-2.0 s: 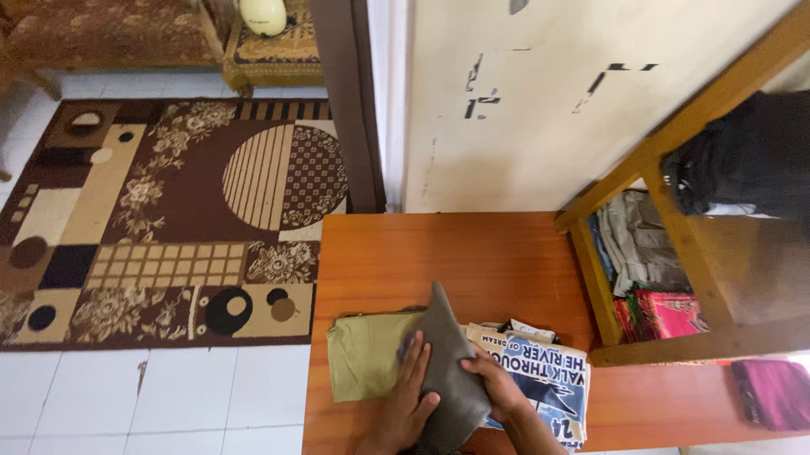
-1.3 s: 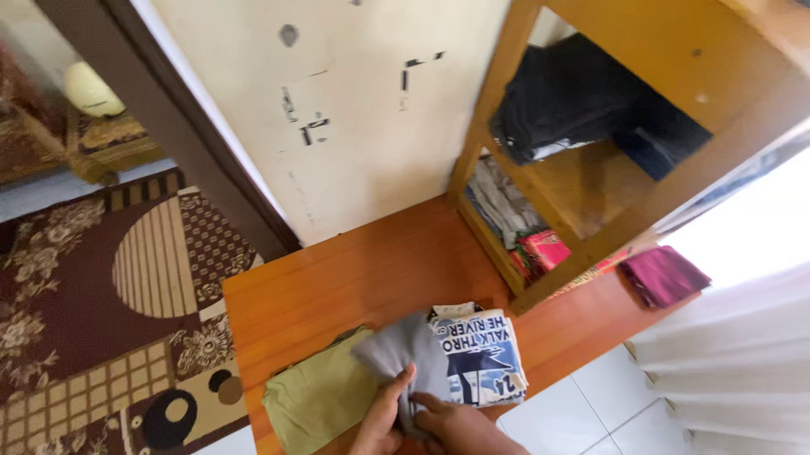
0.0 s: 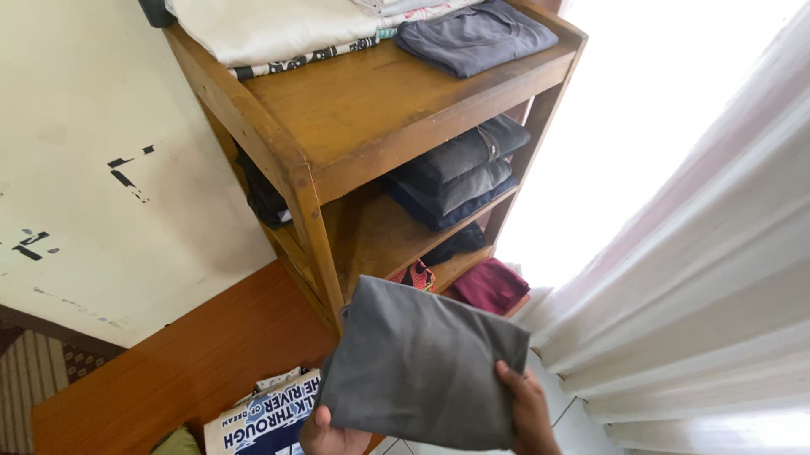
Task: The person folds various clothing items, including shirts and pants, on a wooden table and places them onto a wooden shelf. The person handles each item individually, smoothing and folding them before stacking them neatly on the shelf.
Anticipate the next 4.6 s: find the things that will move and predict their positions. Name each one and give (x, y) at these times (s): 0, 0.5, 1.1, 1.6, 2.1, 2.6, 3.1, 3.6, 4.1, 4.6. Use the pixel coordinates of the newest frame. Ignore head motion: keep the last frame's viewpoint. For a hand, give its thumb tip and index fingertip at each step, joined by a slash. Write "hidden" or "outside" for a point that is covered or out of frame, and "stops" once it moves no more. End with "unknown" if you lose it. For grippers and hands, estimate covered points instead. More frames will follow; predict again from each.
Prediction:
folded gray shirt: (424, 364) (454, 312) (491, 196) (504, 61) (462, 44) (492, 34) (459, 51) stops
left hand: (323, 409)/(352, 357) (378, 337)/(368, 279) (442, 212)/(401, 170) (469, 76)/(421, 28) (428, 44)/(399, 37) (478, 13)/outside (466, 26)/(433, 20) (449, 57)/(416, 53) (491, 206)/(475, 184) (321, 439)/(312, 405)
right hand: (502, 365)/(492, 358) (539, 281)/(528, 270) (575, 140)/(553, 145) (575, 18)/outside (515, 1)/outside outside (483, 33)/(465, 24) (532, 27)/(528, 25) (548, 147)/(539, 120) (418, 316)/(388, 305)

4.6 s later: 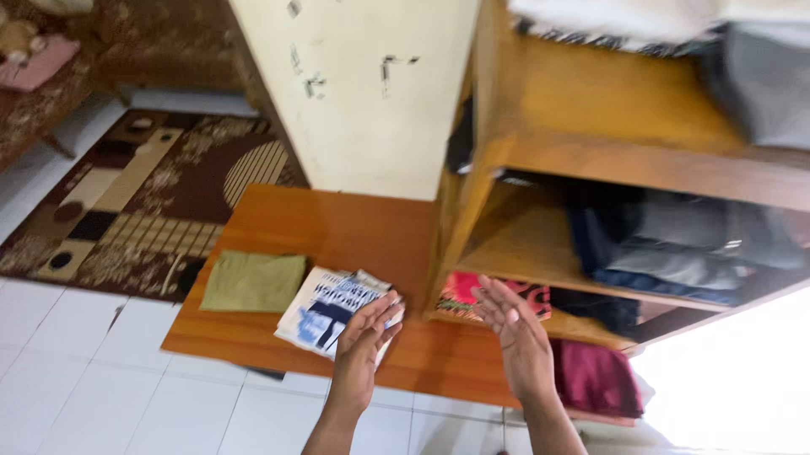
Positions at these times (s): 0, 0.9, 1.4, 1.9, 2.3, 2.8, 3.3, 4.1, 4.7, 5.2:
folded light olive-green shirt: (254, 282) (254, 282) (254, 282) (254, 282) (232, 254) (255, 295) (304, 266) (412, 344) (527, 334) (595, 235)
left hand: (376, 323)/(387, 299) (303, 333)/(318, 328) (262, 314)/(273, 318) (254, 293)/(262, 303) (238, 270)/(244, 277) (231, 257)/(253, 248) (236, 266)/(287, 254) (365, 338)/(404, 333) (404, 271)/(464, 272) (476, 216)/(500, 150)
right hand: (512, 309)/(494, 281) (373, 299)/(358, 302) (341, 282)/(337, 285) (264, 306)/(281, 296) (212, 289)/(249, 250) (270, 299)/(269, 290) (269, 295)/(284, 267) (447, 396)/(424, 370) (654, 428)/(636, 383) (758, 267)/(775, 230)

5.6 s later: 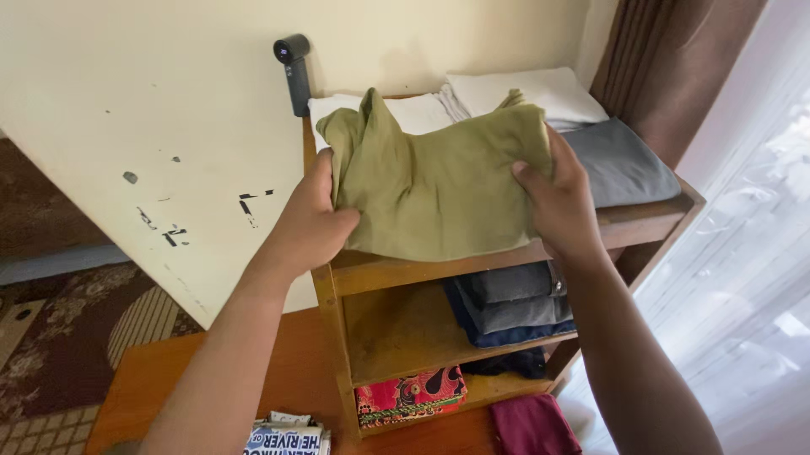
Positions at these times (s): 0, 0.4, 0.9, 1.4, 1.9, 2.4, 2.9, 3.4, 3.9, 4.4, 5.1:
folded light olive-green shirt: (437, 183) (425, 196) (420, 187) (426, 191) (448, 209) stops
folded dark olive-brown shirt: (124, 449) (124, 449) (124, 449) (124, 449) (124, 449) (124, 449) (124, 449) (124, 449) (124, 449) (124, 449) outside
left hand: (349, 218)/(353, 163) (365, 209)/(361, 189) (426, 195)/(406, 187) (411, 204)/(389, 202) (378, 340)/(356, 310) outside outside outside outside outside/(142, 454) outside
right hand: (514, 168)/(523, 125) (471, 185)/(462, 152) (439, 190)/(436, 181) (455, 187)/(460, 186) (420, 330)/(410, 289) (263, 440)/(246, 400) outside/(242, 439) outside/(235, 441) outside/(191, 439) outside/(154, 452) (204, 450)/(227, 412)

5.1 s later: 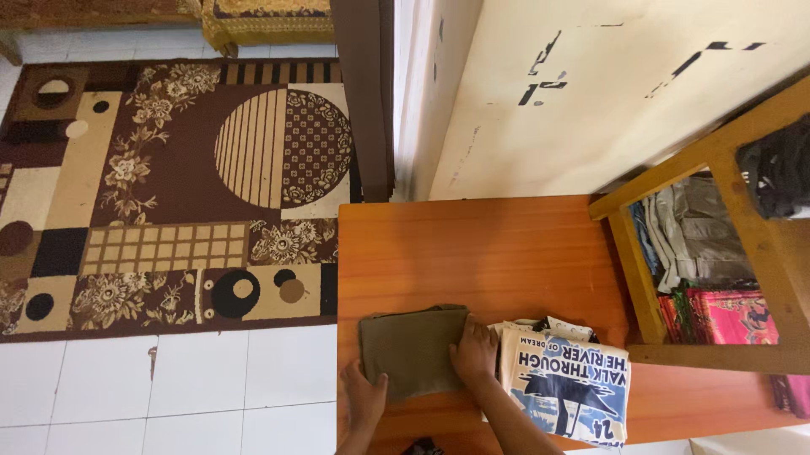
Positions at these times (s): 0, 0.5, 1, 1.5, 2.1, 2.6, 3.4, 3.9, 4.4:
folded dark olive-brown shirt: (413, 351) (412, 384) outside outside outside outside outside outside outside
left hand: (385, 373)/(358, 358) (372, 386)/(379, 373) (510, 387)/(499, 359) outside outside outside outside outside unknown
right hand: (451, 346)/(473, 312) (458, 383)/(457, 367) outside/(689, 447) outside outside outside outside outside outside

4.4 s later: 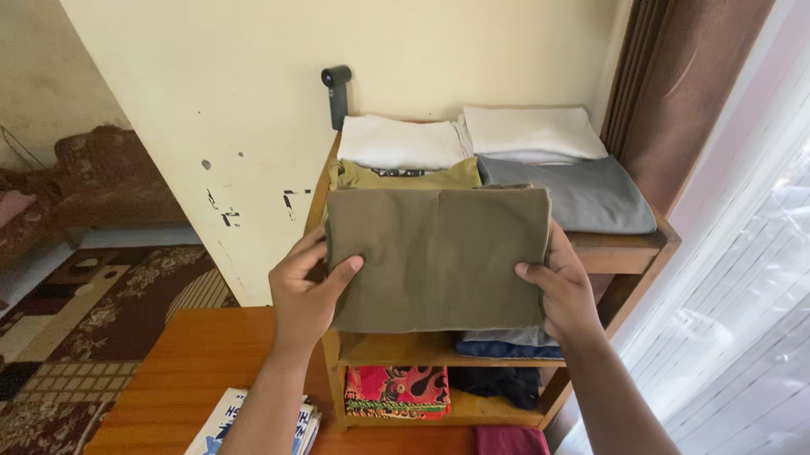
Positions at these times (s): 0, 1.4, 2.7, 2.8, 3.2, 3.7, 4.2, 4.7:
folded dark olive-brown shirt: (438, 259) (408, 197) stops
cream shirt with blue print: (225, 425) (225, 425) (225, 425) (225, 425) (225, 425) (225, 425) (225, 425) (251, 418)
left hand: (358, 260)/(353, 238) (398, 188)/(393, 179) (359, 344)/(349, 313) (329, 358)/(320, 326) (227, 412)/(232, 383) outside/(240, 440) outside/(229, 439) (227, 443)/(215, 427)
right hand: (517, 269)/(521, 209) (408, 189)/(413, 181) (404, 318)/(407, 278) (388, 330)/(387, 294) (286, 374)/(286, 350) (287, 446)/(305, 421) outside/(301, 437) outside/(302, 438)

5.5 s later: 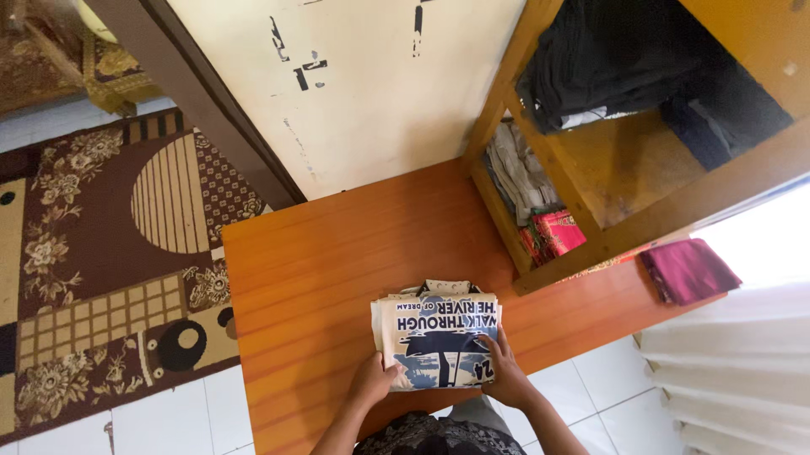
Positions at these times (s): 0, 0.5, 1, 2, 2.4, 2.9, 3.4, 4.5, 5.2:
cream shirt with blue print: (439, 341) (434, 343) (435, 317) (423, 322) (424, 346) (519, 361) (657, 342) (737, 159) (650, 164)
left hand: (399, 366)/(393, 364) (391, 373)/(386, 380) (460, 377)/(453, 368) (391, 330)/(413, 317) (408, 368)/(425, 342) (466, 382)/(484, 339) (628, 373)/(627, 327) (731, 161)/(752, 97) (623, 188)/(607, 161)
right hand: (482, 385)/(480, 332) (460, 374)/(475, 327) (453, 343)/(450, 335) (454, 373)/(427, 340) (455, 355)/(452, 332) (583, 352)/(556, 341) (706, 336)/(685, 301) (733, 131)/(759, 91) (676, 153)/(693, 110)

